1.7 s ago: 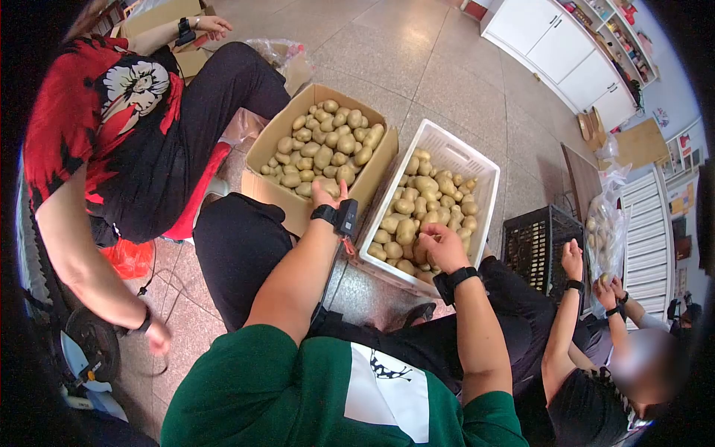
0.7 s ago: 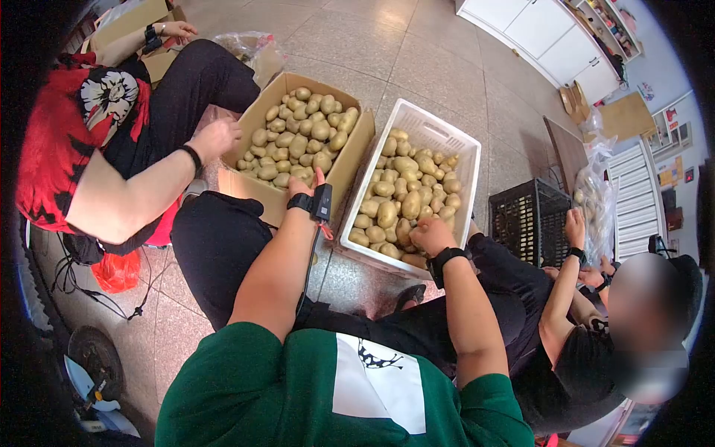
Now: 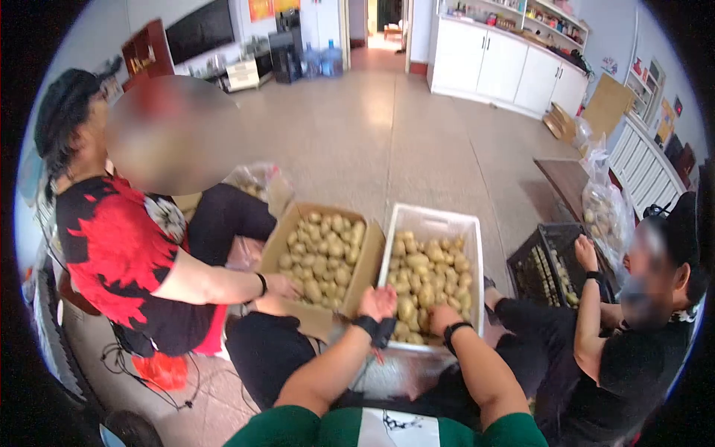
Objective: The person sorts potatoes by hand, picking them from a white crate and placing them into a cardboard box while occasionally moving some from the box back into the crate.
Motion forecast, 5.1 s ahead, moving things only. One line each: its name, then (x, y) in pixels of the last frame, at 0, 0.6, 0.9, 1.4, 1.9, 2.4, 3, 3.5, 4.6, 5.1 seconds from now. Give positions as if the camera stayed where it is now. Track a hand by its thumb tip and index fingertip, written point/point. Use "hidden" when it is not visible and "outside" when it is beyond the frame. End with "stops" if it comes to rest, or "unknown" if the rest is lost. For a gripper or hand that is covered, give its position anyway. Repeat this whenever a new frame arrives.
oval yellow potato: hidden (436, 316) (435, 311) (433, 314) (369, 292) (328, 296) (322, 298) (307, 294) (307, 294) hidden
left hand: (370, 286)/(380, 288) (387, 294)/(393, 296) (407, 299)/(411, 304) (402, 292)/(409, 294) (350, 276)/(360, 281) (312, 290)/(333, 292) (309, 295)/(331, 294) (326, 289)/(336, 287) (369, 292)/(378, 293) (382, 293)/(388, 295)
right hand: (434, 320)/(432, 318) (424, 315)/(426, 308) (417, 310)/(420, 301) (423, 308)/(420, 301) (421, 309)/(418, 303) (414, 312)/(416, 303) (417, 316)/(419, 308) (421, 314)/(424, 305) (440, 320)/(445, 310) (419, 309)/(434, 296)

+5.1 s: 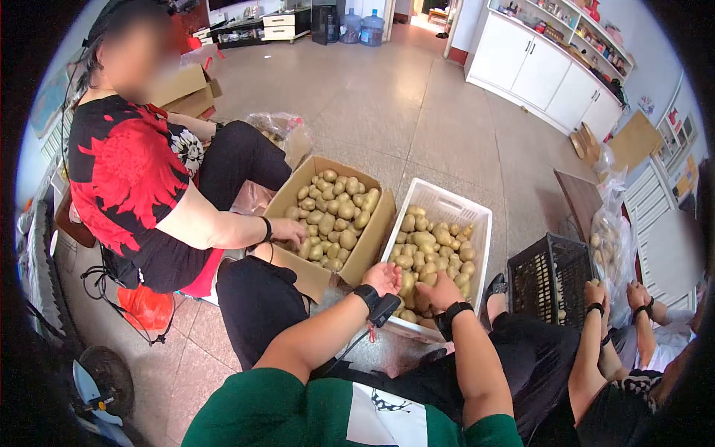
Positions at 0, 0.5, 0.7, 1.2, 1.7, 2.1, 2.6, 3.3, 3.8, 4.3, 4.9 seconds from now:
long yellow potato: (423, 298) (416, 285) (405, 287) (373, 252) (343, 254) (339, 253) (329, 253) hidden hidden hidden hidden
plump tan potato: hidden hidden hidden hidden hidden hidden hidden (432, 299) (421, 285) (409, 289) (385, 267)
left hand: (387, 262)/(392, 265) (408, 271)/(416, 277) (405, 263)/(417, 271) (363, 236)/(378, 244) (336, 241)/(344, 249) (333, 246)/(340, 252) (336, 252)/(340, 252) (374, 255)/(380, 257) (402, 273)/(406, 277) (406, 275)/(415, 280) (380, 247)/(391, 256)
right hand: (422, 285)/(438, 276) (422, 273)/(426, 270) (419, 279)/(419, 272) (420, 278)/(423, 271) (425, 294)/(432, 284) (427, 302)/(433, 290) (428, 305)/(433, 291) (430, 305)/(431, 291) (419, 288)/(424, 275) (417, 282)/(417, 276) (432, 296)/(441, 284)

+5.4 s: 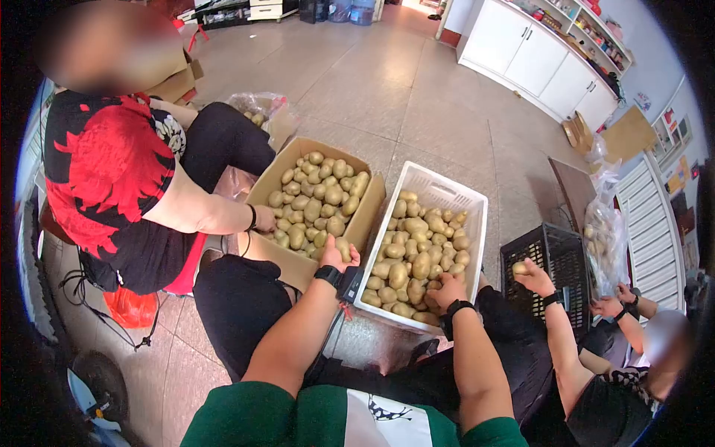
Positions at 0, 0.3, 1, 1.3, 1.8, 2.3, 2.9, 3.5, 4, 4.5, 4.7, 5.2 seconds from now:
plump tan potato: (343, 249) (336, 249) (320, 238) (320, 238) hidden hidden hidden hidden hidden hidden hidden hidden
small potato: hidden hidden hidden hidden hidden hidden hidden hidden (398, 286) (372, 253) hidden hidden
left hand: (330, 232)/(345, 240) (321, 237)/(334, 240) (317, 237)/(327, 236) (339, 240)/(345, 241) (368, 247)/(373, 248) (370, 248)/(374, 249) (373, 250)/(377, 251) (386, 258)/(389, 261) (405, 268)/(410, 273) (368, 235)/(374, 242) (329, 231)/(338, 238) (308, 241)/(325, 243)
right hand: (430, 293)/(442, 277) (429, 293)/(444, 275) (427, 298)/(441, 278) (427, 297)/(441, 280) (425, 298)/(439, 282) (425, 302)/(436, 281) (421, 306)/(434, 283) (419, 296)/(428, 279) (404, 278)/(408, 270) (415, 274)/(424, 271) (411, 278)/(420, 273) (410, 284)/(419, 279)

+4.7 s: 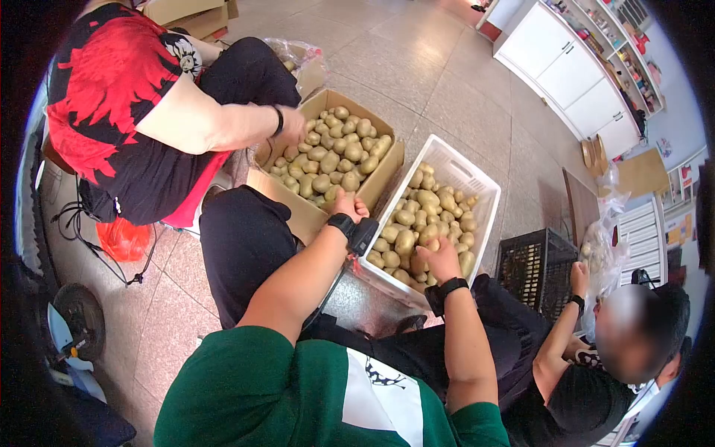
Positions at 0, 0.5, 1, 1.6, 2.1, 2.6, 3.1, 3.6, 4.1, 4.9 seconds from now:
small yellow potato: (432, 246) (428, 249) (425, 251) (422, 243) (415, 242) (413, 241) (404, 244) (376, 208) hidden hidden
left hand: (346, 186)/(354, 194) (321, 192)/(339, 197) (338, 193)/(343, 195) (400, 215)/(403, 218) (407, 228)/(412, 233) (406, 227)/(412, 234) (407, 227)/(410, 231) (376, 193)/(379, 197) (343, 187)/(345, 191) (329, 191)/(337, 191)
right hand: (422, 247)/(430, 244) (419, 253)/(427, 250) (416, 255)/(424, 252) (415, 249)/(423, 238) (413, 249)/(419, 238) (412, 248)/(418, 235) (413, 246)/(417, 235) (416, 247)/(421, 238) (416, 252)/(420, 243) (414, 255)/(419, 247)

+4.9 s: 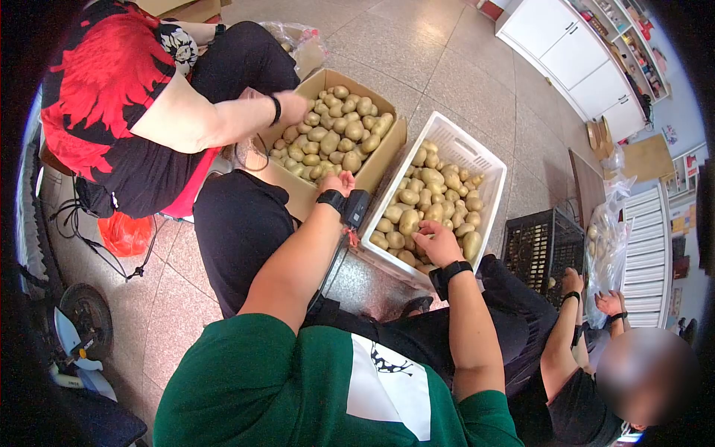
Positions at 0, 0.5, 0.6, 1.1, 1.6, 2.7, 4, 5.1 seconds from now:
greenish-yellow potato: hidden hidden hidden hidden hidden (427, 247) (408, 202) (342, 177)
left hand: (329, 172)/(338, 172) (372, 179)/(378, 181) (381, 184)/(387, 186) (395, 198)/(403, 201) (395, 199)/(403, 202) (399, 201)/(405, 203) (413, 185)/(417, 191) (331, 161)/(346, 170)
right hand: (418, 236)/(423, 227) (432, 229)/(438, 221) (438, 227)/(444, 220) (430, 244)/(439, 238) (430, 255)/(440, 249) (421, 251)/(433, 241) (440, 223)/(448, 214) (432, 244)/(445, 231)

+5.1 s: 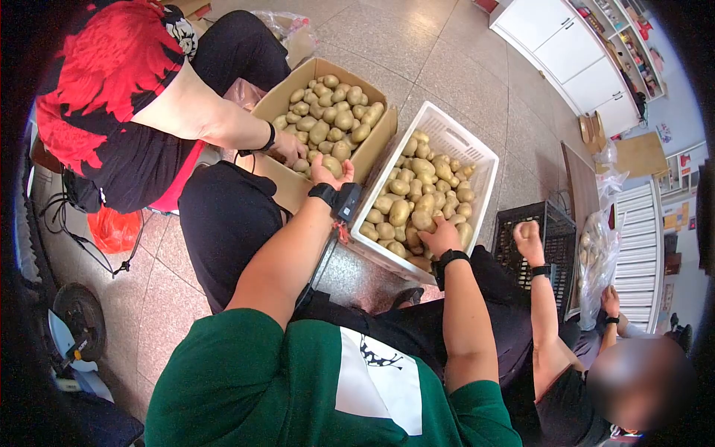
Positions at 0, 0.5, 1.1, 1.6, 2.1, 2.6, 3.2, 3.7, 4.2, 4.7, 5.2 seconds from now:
greenish-yellow potato: (331, 167) (327, 168) (327, 168) (297, 154) hidden hidden hidden hidden hidden hidden hidden
long brownish potato: (422, 221) (420, 221) (415, 225) (415, 225) (420, 209) (399, 212) (369, 175) (336, 166) (327, 165) hidden hidden
left hand: (320, 151)/(335, 160) (312, 156)/(337, 167) (306, 159)/(338, 167) (311, 160)/(338, 163) (361, 165)/(381, 175) (394, 180)/(408, 190) (365, 156)/(377, 163) (328, 152)/(333, 158) (314, 159)/(327, 163) (330, 158)/(339, 161) (379, 177)/(388, 182)
right hand: (423, 234)/(436, 221) (418, 235)/(432, 225) (414, 240)/(426, 225) (413, 239)/(426, 226) (415, 218)/(424, 216) (413, 213)/(412, 209) (417, 213)/(416, 207) (413, 218)/(414, 214) (411, 221)/(413, 215) (412, 223)/(415, 216) (455, 215)/(463, 211)

